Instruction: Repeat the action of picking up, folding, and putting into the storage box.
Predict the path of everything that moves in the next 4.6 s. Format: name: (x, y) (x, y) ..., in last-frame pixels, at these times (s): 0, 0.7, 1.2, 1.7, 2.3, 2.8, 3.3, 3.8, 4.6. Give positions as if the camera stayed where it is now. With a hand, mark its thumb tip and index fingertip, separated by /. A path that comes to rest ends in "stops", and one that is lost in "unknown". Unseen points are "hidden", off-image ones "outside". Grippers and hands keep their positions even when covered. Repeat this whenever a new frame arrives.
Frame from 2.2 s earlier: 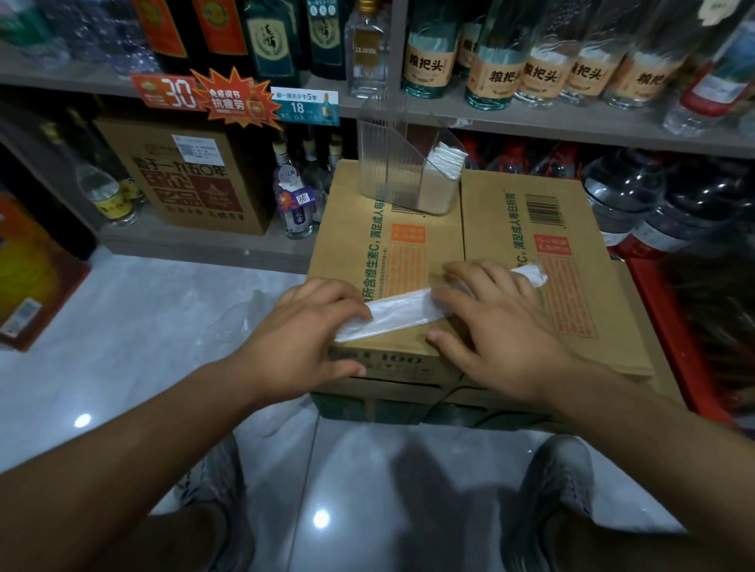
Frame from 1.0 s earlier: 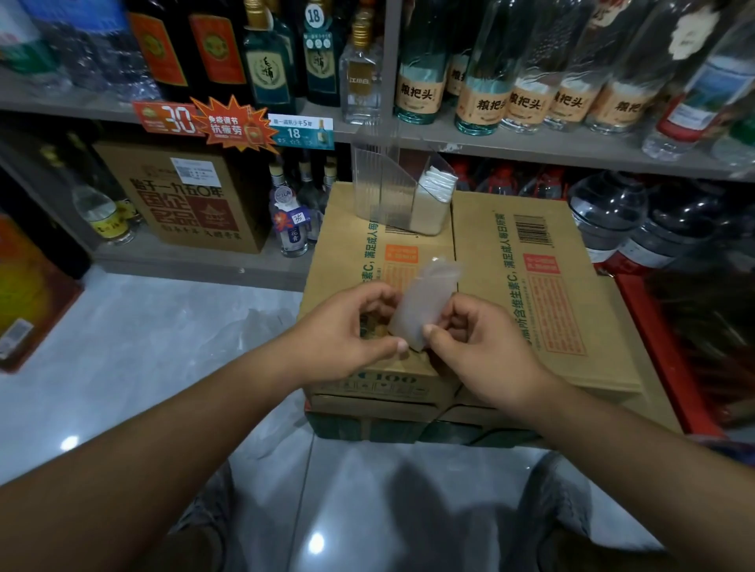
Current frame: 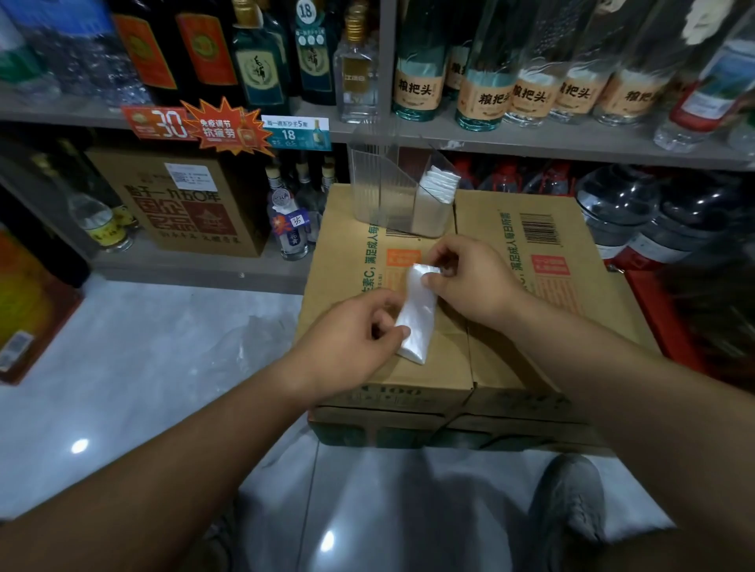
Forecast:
folded whitish plastic bag: (418, 313) (396, 320) (395, 327) (401, 326) (400, 332) (397, 337) (397, 339) (390, 326) (381, 371)
left hand: (405, 325)/(407, 302) (359, 312)/(370, 281) (398, 372)/(375, 306) (381, 383)/(376, 337) (375, 381)/(380, 368) (390, 379)/(399, 329) (389, 364)/(380, 354) (386, 326)/(362, 351) (378, 397)/(380, 369)
right hand: (427, 275)/(426, 267) (443, 310)/(440, 308) (403, 369)/(407, 307) (431, 352)/(423, 316) (405, 399)/(404, 367) (411, 366)/(410, 367) (412, 353)/(415, 362) (398, 314)/(395, 302) (388, 349)/(380, 347)

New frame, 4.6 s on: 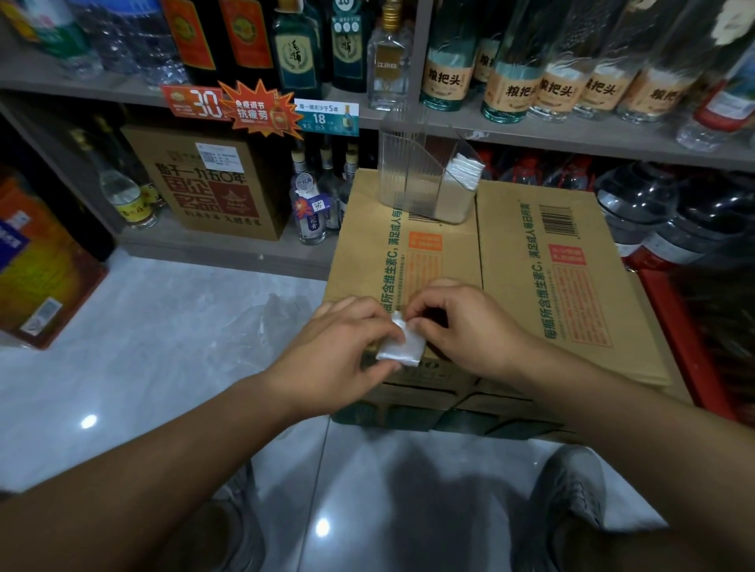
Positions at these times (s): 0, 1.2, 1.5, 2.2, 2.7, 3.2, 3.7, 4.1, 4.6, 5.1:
folded whitish plastic bag: (402, 342) (488, 207) (509, 138) (472, 149) (464, 160) (462, 164) (462, 166) hidden hidden hidden
left hand: (401, 364)/(401, 341) (425, 286)/(423, 271) (415, 243)/(400, 226) (411, 128)/(384, 127) (412, 129)/(389, 131) (410, 131)/(392, 133) (415, 127)/(389, 129) (414, 130)/(396, 134) (411, 130)/(400, 129) (380, 136)/(352, 133)
right hand: (409, 323)/(402, 321) (497, 198)/(497, 202) (521, 132)/(517, 135) (476, 158)/(477, 159) (466, 150)/(466, 162) (463, 155)/(461, 164) (464, 165)/(461, 165) (447, 216)/(455, 171) (437, 199)/(457, 169) (447, 186)/(462, 159)

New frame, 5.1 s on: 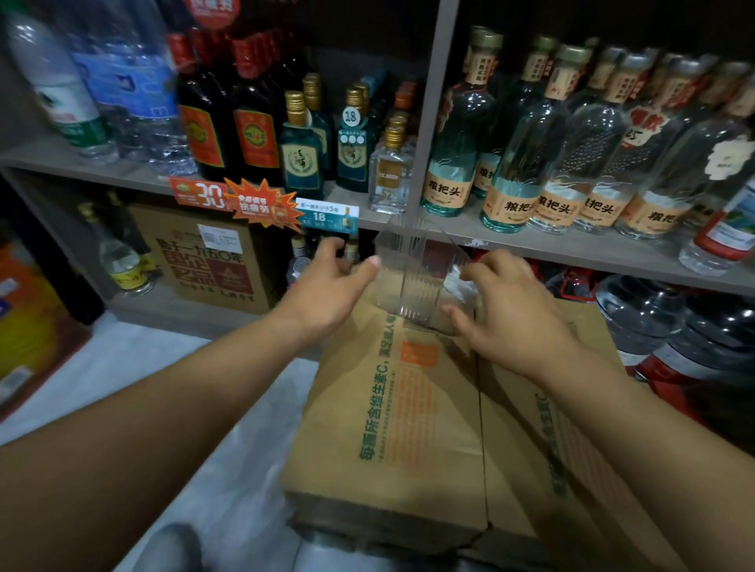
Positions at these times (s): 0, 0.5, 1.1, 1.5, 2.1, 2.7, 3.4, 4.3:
clear plastic bag with handles: (234, 437) (234, 437) (211, 460) (173, 455) (372, 443) (481, 421) (468, 414) (500, 434)
left hand: (377, 253)/(350, 241) (130, 476)/(135, 481) (204, 461)/(191, 454) (165, 422)/(161, 428) (300, 492)/(291, 492) (480, 373)/(465, 350) (469, 368)/(464, 333) (420, 364)/(408, 355)
right hand: (444, 306)/(461, 276) (178, 561)/(181, 561) (241, 459)/(248, 453) (197, 425)/(203, 433) (457, 432)/(457, 467) (543, 405)/(561, 417) (541, 363)/(562, 332) (612, 329)/(613, 347)

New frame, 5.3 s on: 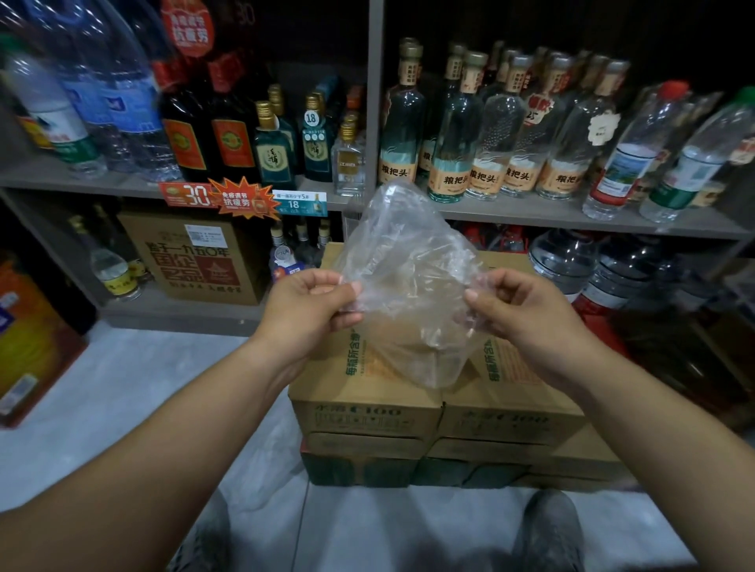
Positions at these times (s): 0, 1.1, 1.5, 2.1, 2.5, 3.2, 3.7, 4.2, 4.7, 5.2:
clear plastic bag with handles: (410, 287) (373, 290) (372, 292) (386, 293) (389, 294) (395, 301) (392, 294) (401, 301) (393, 298) (395, 301)
left hand: (360, 286)/(347, 283) (289, 316)/(291, 318) (291, 322)/(293, 324) (292, 328)/(293, 334) (292, 329)/(290, 335) (296, 335)/(292, 339) (287, 333)/(282, 338) (297, 335)/(289, 330) (289, 336)/(289, 339) (291, 342)/(289, 337)
right hand: (466, 299)/(468, 298) (459, 380)/(466, 373) (462, 388)/(451, 359) (481, 339)/(502, 352) (496, 336)/(499, 334) (504, 347)/(519, 347) (515, 349)/(519, 345) (510, 322)/(513, 333) (525, 334)/(521, 335) (526, 347)/(538, 356)

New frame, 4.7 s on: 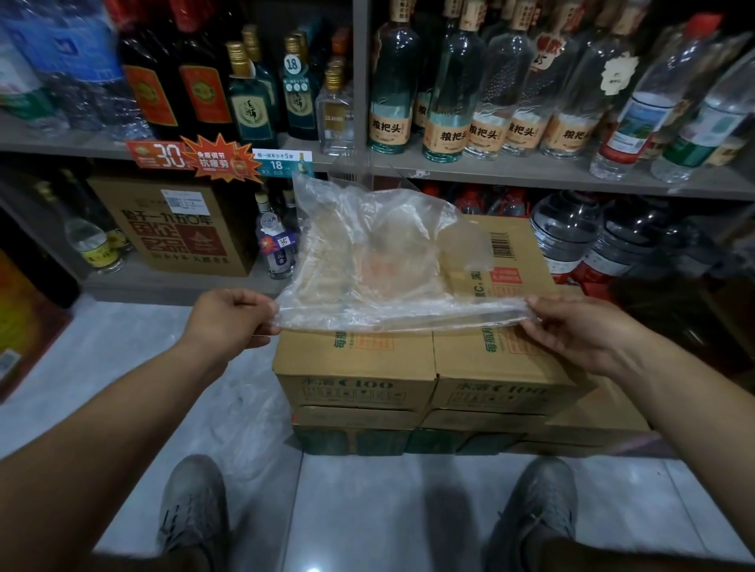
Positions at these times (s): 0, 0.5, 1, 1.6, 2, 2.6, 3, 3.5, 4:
clear plastic bag with handles: (383, 265) (386, 269) (392, 274) (399, 293) (404, 307) (399, 312) (386, 319) (402, 328) (384, 331)
left hand: (273, 307)/(273, 310) (275, 313)/(273, 308) (301, 255)/(293, 240) (311, 219)/(313, 222) (300, 251)/(309, 253) (302, 255)/(294, 260) (309, 238)/(292, 242) (319, 354)/(297, 365) (293, 373)/(280, 374)
right hand: (525, 302)/(521, 303) (526, 315)/(538, 325) (489, 278)/(497, 272) (546, 264)/(552, 266) (522, 242)/(528, 247) (527, 243)/(520, 254) (486, 230)/(491, 222) (330, 291)/(333, 265) (311, 302)/(312, 264)

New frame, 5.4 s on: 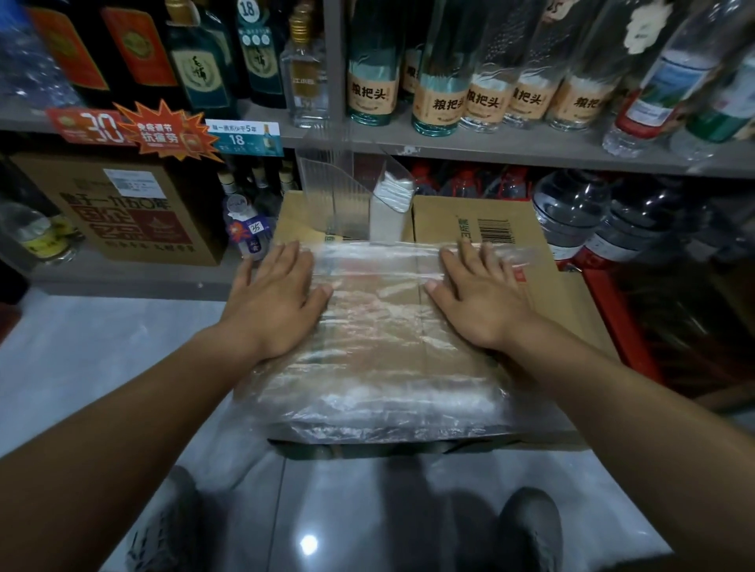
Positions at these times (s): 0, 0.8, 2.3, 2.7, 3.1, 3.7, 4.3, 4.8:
clear plastic bag with handles: (383, 342) (369, 341) (368, 341) (373, 337) (381, 325) (369, 309) (364, 279) (368, 298)
left hand: (327, 279)/(309, 246) (317, 307)/(311, 294) (287, 415)/(293, 388) (267, 402)/(283, 382) (282, 405)/(289, 382) (273, 310)/(265, 288) (293, 273)/(274, 268) (266, 279)/(255, 275)
right hand: (429, 279)/(443, 243) (400, 299)/(410, 260) (428, 427)/(433, 406) (474, 421)/(475, 405) (519, 392)/(503, 373) (471, 301)/(465, 303) (431, 247)/(425, 257) (428, 267)/(430, 269)

